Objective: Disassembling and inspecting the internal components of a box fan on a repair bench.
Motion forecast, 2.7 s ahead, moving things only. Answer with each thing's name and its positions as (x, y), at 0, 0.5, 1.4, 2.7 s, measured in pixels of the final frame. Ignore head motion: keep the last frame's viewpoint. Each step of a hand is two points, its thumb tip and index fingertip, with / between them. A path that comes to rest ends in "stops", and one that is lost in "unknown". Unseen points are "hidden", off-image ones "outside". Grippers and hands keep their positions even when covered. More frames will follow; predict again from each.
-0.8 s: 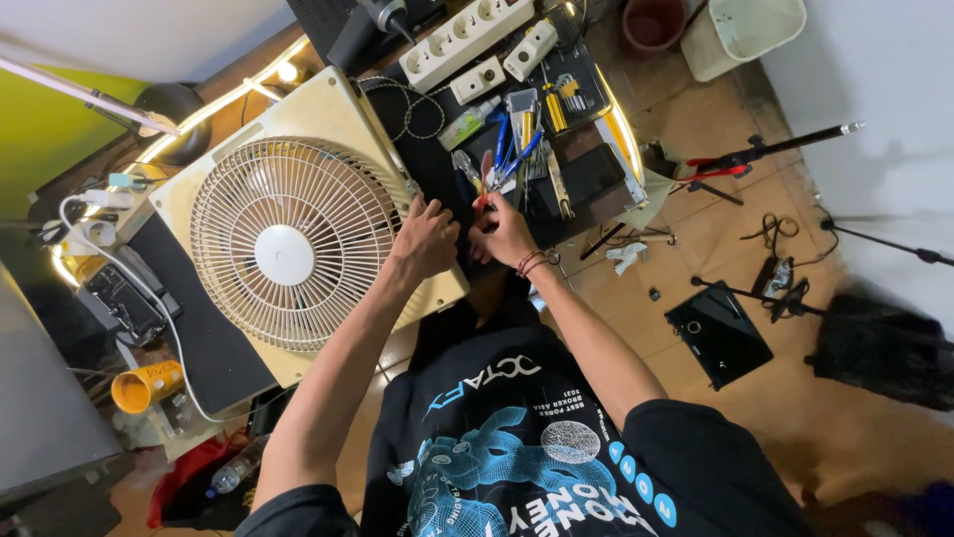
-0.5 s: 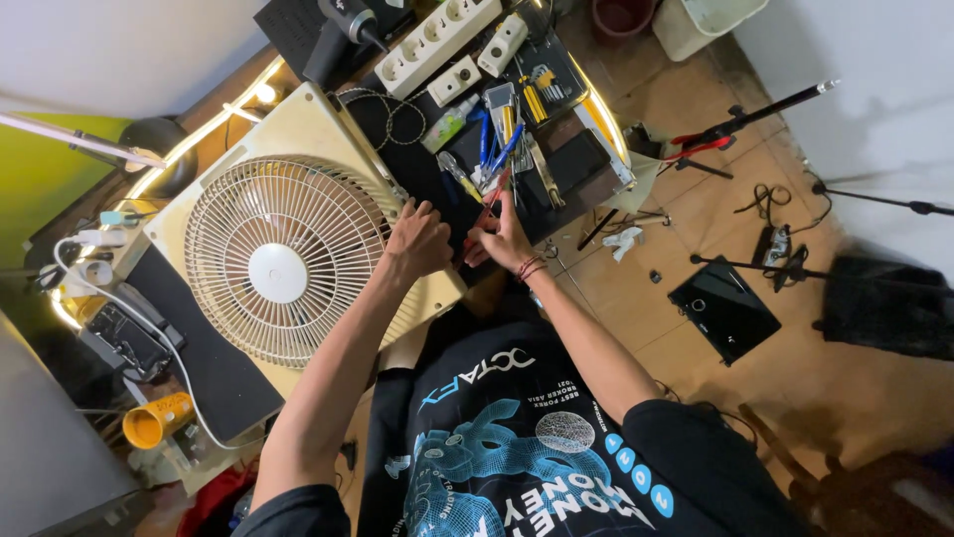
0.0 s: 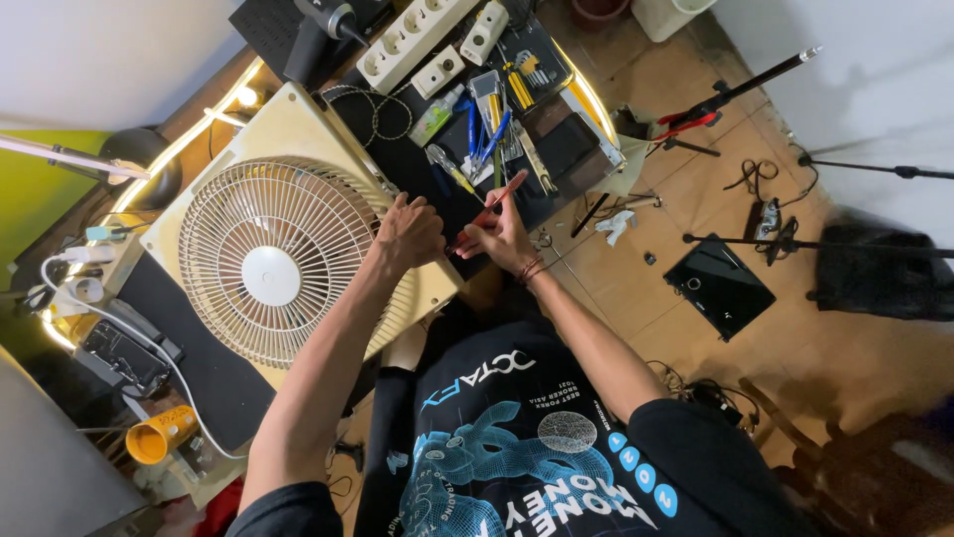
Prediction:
cream box fan: (289, 260) (289, 260) (283, 253) (270, 264)
red-handled brush: (492, 206) (488, 219) (492, 234) (399, 182)
left hand: (441, 244)/(429, 241) (434, 238)/(429, 236) (417, 227)/(409, 222) (204, 289)/(167, 291)
right hand: (466, 228)/(484, 204) (455, 229)/(469, 225) (465, 246)/(474, 238) (349, 229)/(364, 188)

